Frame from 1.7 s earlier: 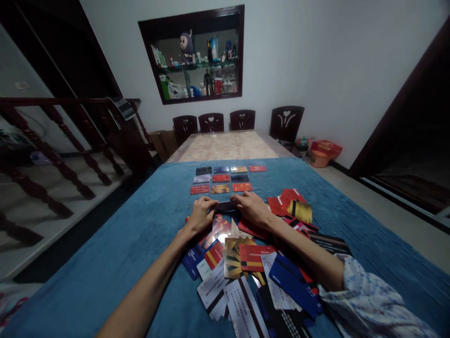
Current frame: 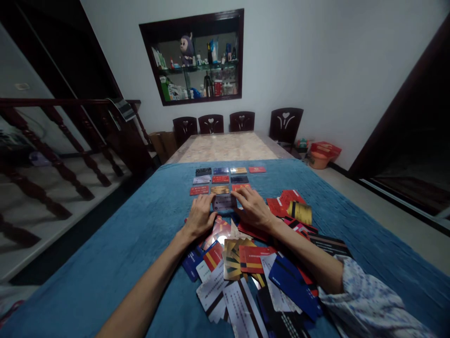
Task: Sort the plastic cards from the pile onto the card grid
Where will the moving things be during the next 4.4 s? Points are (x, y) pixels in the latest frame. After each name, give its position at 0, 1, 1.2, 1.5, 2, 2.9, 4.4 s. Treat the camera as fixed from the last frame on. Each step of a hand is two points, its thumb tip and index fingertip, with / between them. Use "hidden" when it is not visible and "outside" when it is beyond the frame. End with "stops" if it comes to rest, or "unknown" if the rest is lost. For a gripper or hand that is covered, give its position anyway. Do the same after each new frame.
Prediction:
stack of white cards: (224, 201) (217, 197) (212, 196) (205, 190) (201, 181) stops
left hand: (214, 212)/(217, 197) (207, 207)/(211, 193) (203, 205)/(207, 192) (198, 200)/(202, 189) (194, 190)/(198, 183) (196, 186)/(198, 182) (196, 186)/(198, 184)
right hand: (236, 206)/(230, 193) (228, 204)/(224, 192) (223, 202)/(220, 191) (216, 197)/(214, 187) (210, 188)/(210, 180) stops

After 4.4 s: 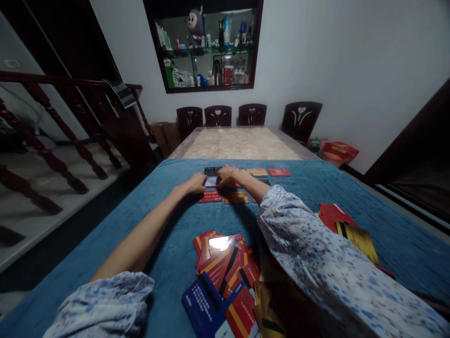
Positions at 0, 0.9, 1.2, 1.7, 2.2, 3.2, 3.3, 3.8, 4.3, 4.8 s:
stack of blue cards: (277, 243) (277, 243) (277, 243) (277, 243) (277, 243) (273, 244) (272, 245) (270, 243) (269, 240) (269, 236)
left hand: (203, 188)/(206, 186) (200, 185)/(203, 182) (200, 186)/(204, 182) (206, 192)/(209, 192) (220, 203)/(224, 205) (256, 231)/(258, 228) (257, 231)/(259, 227) (249, 227)/(255, 225) (248, 226)/(251, 228) (252, 239)/(253, 229)
right hand: (220, 187)/(221, 182) (223, 183)/(223, 178) (230, 183)/(229, 182) (243, 189)/(242, 192) (263, 210)/(262, 213) (277, 233)/(268, 229) (276, 232)/(267, 229) (276, 232)/(265, 226) (280, 233)/(262, 227) (273, 228)/(259, 221)

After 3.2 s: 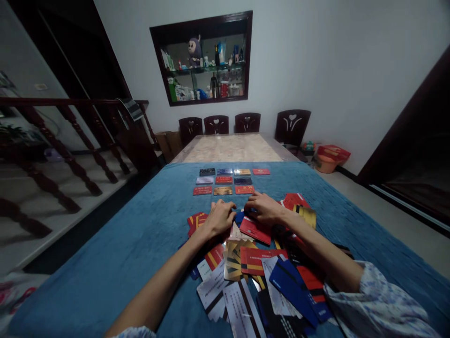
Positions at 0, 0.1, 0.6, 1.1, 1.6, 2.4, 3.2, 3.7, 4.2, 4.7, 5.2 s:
stack of blue cards: (239, 216) (239, 216) (238, 216) (237, 214) (238, 212) (237, 206) (235, 205) (235, 203) stops
left hand: (234, 213)/(237, 212) (235, 213)/(238, 212) (230, 211)/(235, 210) (229, 210)/(232, 213) (231, 219)/(233, 213) (227, 205)/(230, 209) (223, 206)/(230, 202) (221, 205)/(228, 200) (221, 207)/(227, 197) (223, 207)/(228, 194) (224, 209)/(228, 195)
right hand: (250, 215)/(245, 213) (250, 214)/(244, 213) (250, 214)/(243, 212) (253, 216)/(241, 212) (249, 213)/(239, 208) (246, 203)/(242, 204) (247, 202)/(240, 196) (247, 204)/(242, 199) (248, 207)/(238, 195) (247, 206)/(239, 192) (244, 208)/(239, 195)

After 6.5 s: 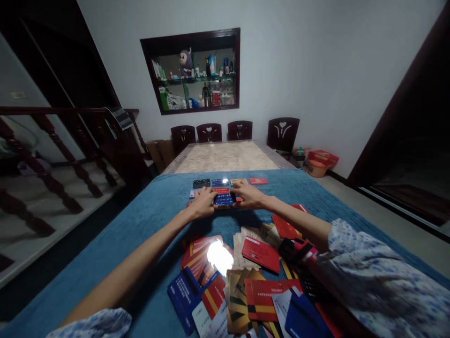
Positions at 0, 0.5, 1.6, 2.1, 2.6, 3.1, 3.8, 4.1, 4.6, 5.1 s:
stack of blue cards: (224, 200) (221, 186) stops
left hand: (215, 206)/(218, 199) (214, 194)/(217, 187) (213, 187)/(215, 184) (214, 188)/(215, 186) (213, 189)/(216, 186) (212, 185)/(216, 180) (210, 187)/(213, 188) (206, 195)/(209, 194) (196, 208)/(203, 208) (192, 223)/(199, 224)
right hand: (234, 206)/(232, 198) (230, 193)/(229, 187) (227, 186)/(225, 181) (227, 186)/(227, 183) (230, 185)/(227, 183) (229, 187)/(227, 180) (229, 182)/(228, 182) (232, 187)/(231, 187) (228, 198)/(228, 199) (223, 217)/(222, 218)

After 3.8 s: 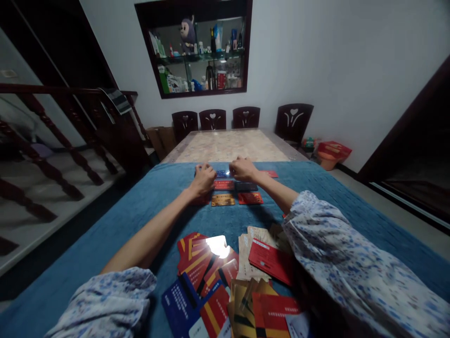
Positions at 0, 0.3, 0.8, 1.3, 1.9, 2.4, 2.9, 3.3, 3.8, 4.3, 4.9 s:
stack of red cards with gold stripes: (205, 254) (205, 254) (205, 254) (205, 254) (217, 250) (218, 248) (214, 242) (211, 241) (214, 236) (217, 232) (218, 235)
left hand: (211, 179)/(215, 180) (207, 188)/(211, 187) (196, 203)/(203, 203) (191, 220)/(199, 220) (217, 253)/(219, 242) (221, 268)/(229, 250) (203, 234)/(209, 225) (200, 237)/(210, 233) (202, 247)/(214, 235) (204, 247)/(213, 243) (212, 252)/(212, 247)
right hand: (233, 174)/(232, 174) (236, 180)/(235, 180) (232, 193)/(232, 194) (226, 215)/(225, 216) (222, 223)/(222, 225) (225, 224)/(222, 226) (220, 232)/(220, 228) (221, 239)/(217, 232) (220, 243)/(218, 234) (231, 248)/(220, 231) (231, 246)/(223, 233)

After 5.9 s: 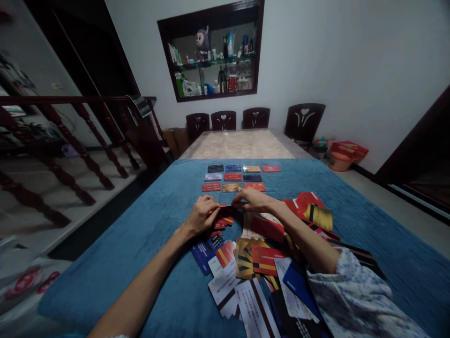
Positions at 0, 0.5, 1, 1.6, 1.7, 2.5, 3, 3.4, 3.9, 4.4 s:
stack of red cards with gold stripes: (226, 209) (225, 205) (224, 204) (224, 202) (223, 202) (220, 201) (213, 191) (211, 187) stops
left hand: (218, 209)/(222, 211) (214, 207)/(221, 202) (215, 210)/(222, 198) (215, 211)/(219, 193) (215, 211)/(219, 193) (211, 208)/(217, 196) (204, 198)/(211, 189) (202, 193)/(209, 187) stops
right hand: (238, 206)/(232, 210) (234, 202)/(230, 204) (234, 206)/(228, 200) (235, 208)/(227, 193) (235, 208)/(227, 192) (229, 209)/(226, 195) (222, 198)/(223, 193) (219, 193)/(219, 188) stops

